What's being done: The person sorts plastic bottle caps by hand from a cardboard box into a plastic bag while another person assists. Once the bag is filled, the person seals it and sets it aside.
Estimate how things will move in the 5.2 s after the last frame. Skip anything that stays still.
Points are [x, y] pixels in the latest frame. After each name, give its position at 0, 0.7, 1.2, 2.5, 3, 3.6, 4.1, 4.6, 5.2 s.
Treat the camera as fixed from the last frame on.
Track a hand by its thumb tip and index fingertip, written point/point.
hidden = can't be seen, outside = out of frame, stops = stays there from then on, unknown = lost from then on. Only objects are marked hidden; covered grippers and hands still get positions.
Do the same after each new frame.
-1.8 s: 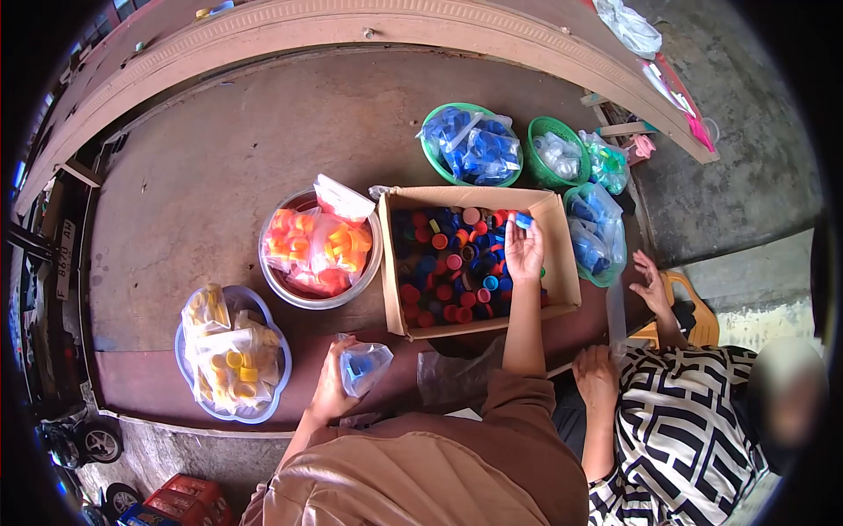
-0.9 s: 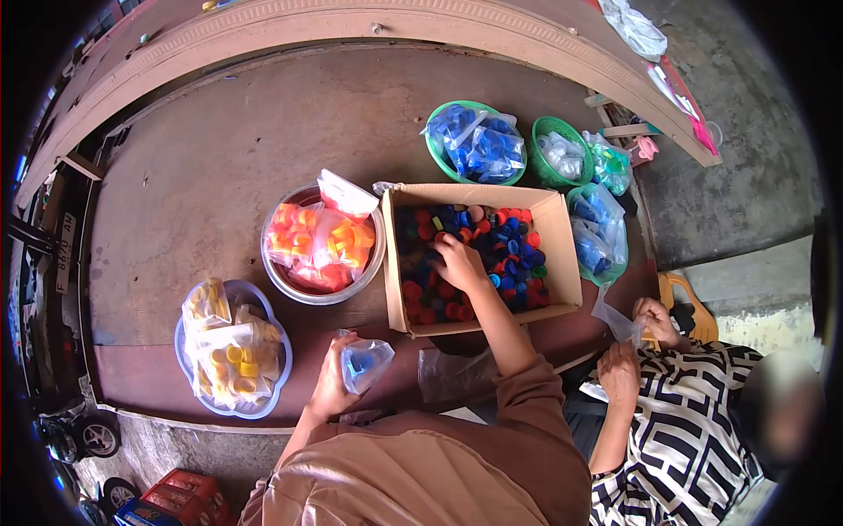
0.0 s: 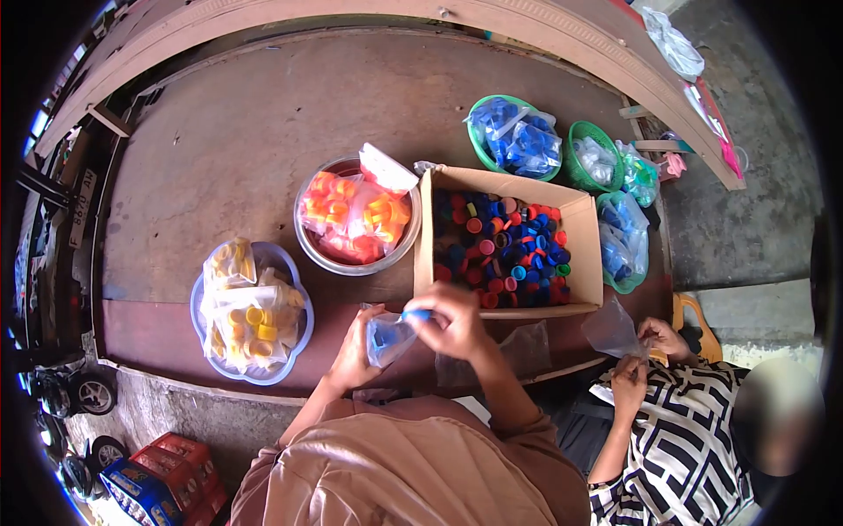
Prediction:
turquoise bottle cap: [518, 272] [518, 272] [518, 272] [513, 255] [372, 340] hidden hidden hidden hidden
right hand: [411, 316]/[411, 309] [448, 268]/[450, 254] [474, 247]/[474, 245] [520, 251]/[521, 247] [435, 294]/[442, 286] [539, 282]/[553, 275] [395, 348]/[398, 338] [554, 274]/[554, 268] [481, 295]/[489, 281]

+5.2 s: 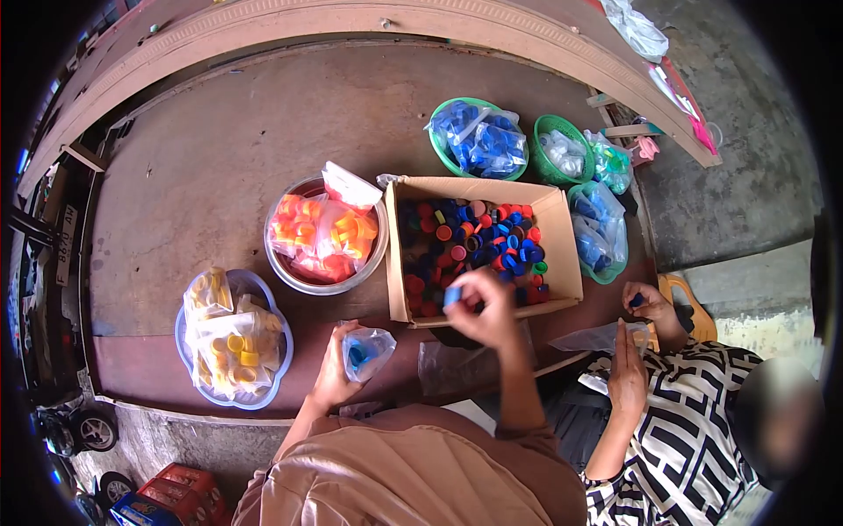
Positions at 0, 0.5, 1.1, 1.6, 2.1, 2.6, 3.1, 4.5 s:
red bottle cap: hidden hidden [446, 255] [477, 239] [428, 274] [363, 347] [367, 346] hidden
left hand: [374, 367]/[357, 326] [375, 366]/[356, 324] [372, 370]/[351, 328] [371, 371]/[352, 330] [376, 375]/[349, 323] [361, 362]/[348, 327] [355, 364]/[348, 334] [380, 385]/[347, 331]
right hand: [450, 304]/[457, 290] [449, 287]/[447, 286] [443, 265]/[440, 251] [483, 224]/[472, 217] [441, 263]/[422, 244] [354, 353]/[346, 332] [356, 353]/[351, 334] [501, 231]/[505, 230]

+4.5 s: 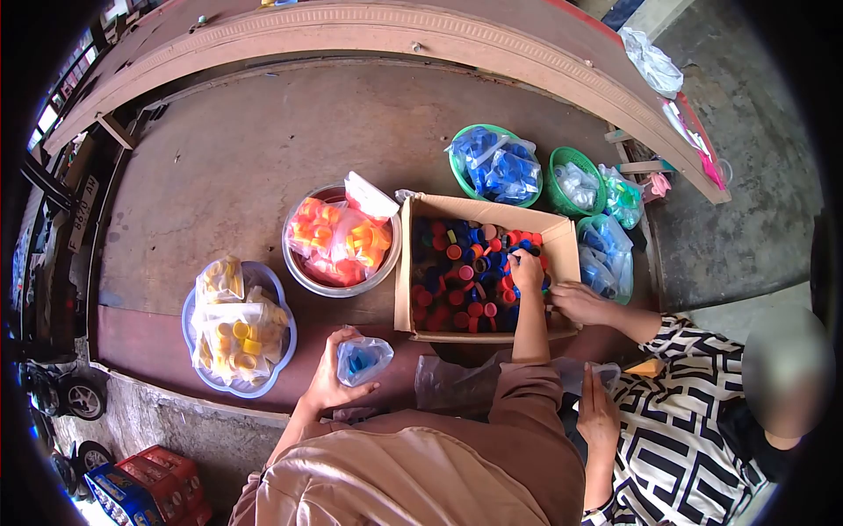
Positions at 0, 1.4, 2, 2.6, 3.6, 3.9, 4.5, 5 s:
clear plastic bag of light blue caps: [362, 360] [362, 368] [361, 369] [348, 377] [333, 374] [351, 408] [344, 403] [345, 421]
light blue bottle cap: hidden [487, 272] [387, 363] hidden hidden hidden hidden hidden
left hand: [376, 387]/[351, 331] [373, 393]/[350, 340] [372, 390]/[350, 338] [349, 383]/[324, 332] [354, 406]/[336, 352] [346, 378]/[368, 375] [342, 403]/[347, 393] [326, 421]/[327, 406]
right hand: [509, 255]/[514, 255] [472, 281]/[490, 275] [361, 364]/[365, 350] [358, 397]/[356, 372] [329, 393]/[324, 370] [356, 362]/[359, 339] [383, 389]/[381, 367] [347, 420]/[345, 403]

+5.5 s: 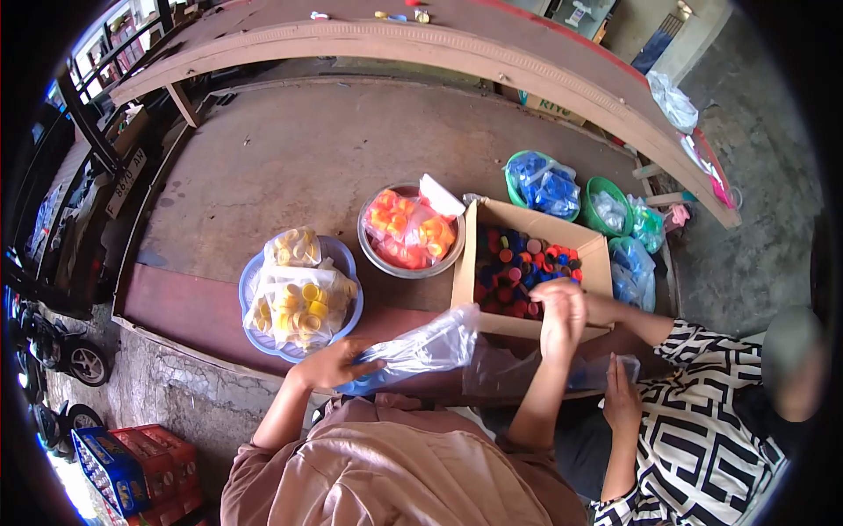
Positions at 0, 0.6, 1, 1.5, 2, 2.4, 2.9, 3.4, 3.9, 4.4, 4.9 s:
clear plastic bag of light blue caps: [408, 355] [408, 347] [405, 364] [404, 365] [410, 352] [421, 327] [412, 351] [393, 338] [403, 325] [398, 334] [399, 335]
left hand: [382, 369]/[383, 357] [390, 370]/[387, 360] [389, 375]/[393, 357] [353, 400]/[356, 347] outside [371, 356]/[350, 301] [374, 339]/[371, 323] [373, 319]/[367, 298] [370, 309]/[372, 282] [370, 295]/[368, 263] [360, 307]/[358, 275]
right hand: [543, 298]/[545, 285] [449, 353]/[445, 337] [481, 351]/[485, 349] [429, 356]/[438, 345] [431, 356]/[432, 351] [440, 340]/[435, 338] [438, 346]/[438, 343] [439, 329]/[431, 324] [450, 320]/[450, 315] [448, 306]/[449, 302] [451, 322]/[455, 318]

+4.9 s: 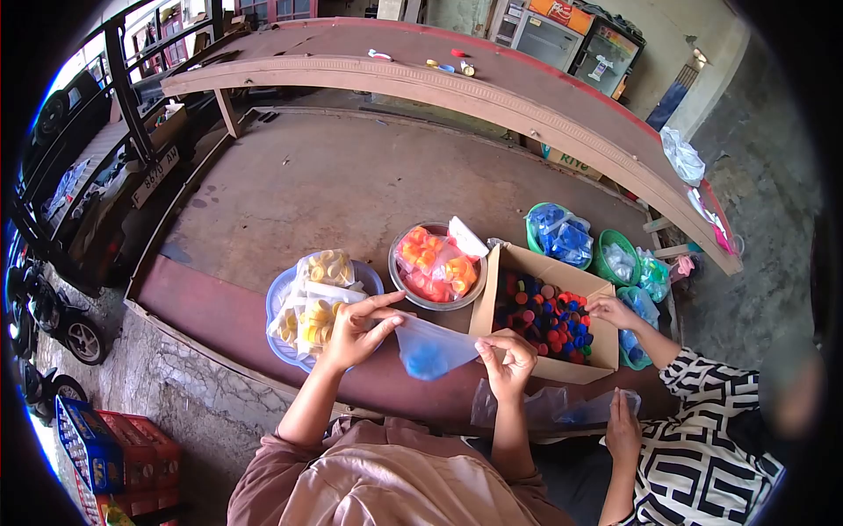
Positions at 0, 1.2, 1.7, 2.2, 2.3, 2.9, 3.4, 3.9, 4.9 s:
clear plastic bag of light blue caps: [431, 350] [411, 385] [406, 397] [423, 364] [425, 360] [421, 356] [428, 361] [432, 354] [424, 363]
left hand: [398, 321]/[399, 293] [385, 420]/[377, 373] [401, 392]/[413, 382] [404, 369]/[407, 366] [407, 361]/[407, 357] [412, 341]/[404, 343] [411, 348]/[412, 354] [401, 346]/[404, 334] [399, 349]/[403, 339]
right hand: [478, 342]/[482, 339] [446, 416]/[453, 411] [448, 404]/[450, 374] [427, 372]/[428, 368] [427, 368]/[427, 363] [431, 354]/[435, 354] [454, 352]/[461, 339] [467, 348]/[475, 343] [456, 357]/[457, 347]

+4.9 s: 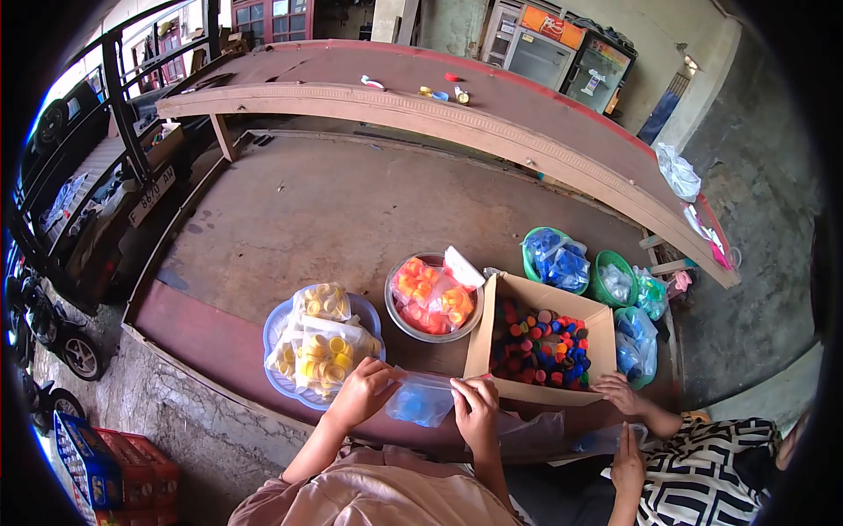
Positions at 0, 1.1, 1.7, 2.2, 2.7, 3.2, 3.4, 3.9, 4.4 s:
clear plastic bag of light blue caps: [421, 400] [422, 401] [420, 406] [417, 415] [411, 411] [404, 413] [405, 415] [400, 412] [423, 384]
left hand: [396, 386]/[401, 377] [394, 380]/[394, 373] [419, 402]/[418, 381] [430, 404]/[431, 394] [415, 405]/[420, 397] [408, 410]/[411, 404] [407, 413]/[408, 407] [407, 405]/[412, 396] [396, 368]/[393, 352]
right hand: [453, 393]/[455, 383] [458, 392]/[460, 391] [444, 398]/[448, 394] [435, 405]/[440, 392] [421, 407]/[419, 406] [416, 412]/[417, 394] [417, 418]/[417, 402] [420, 413]/[422, 398] [460, 380]/[471, 381]

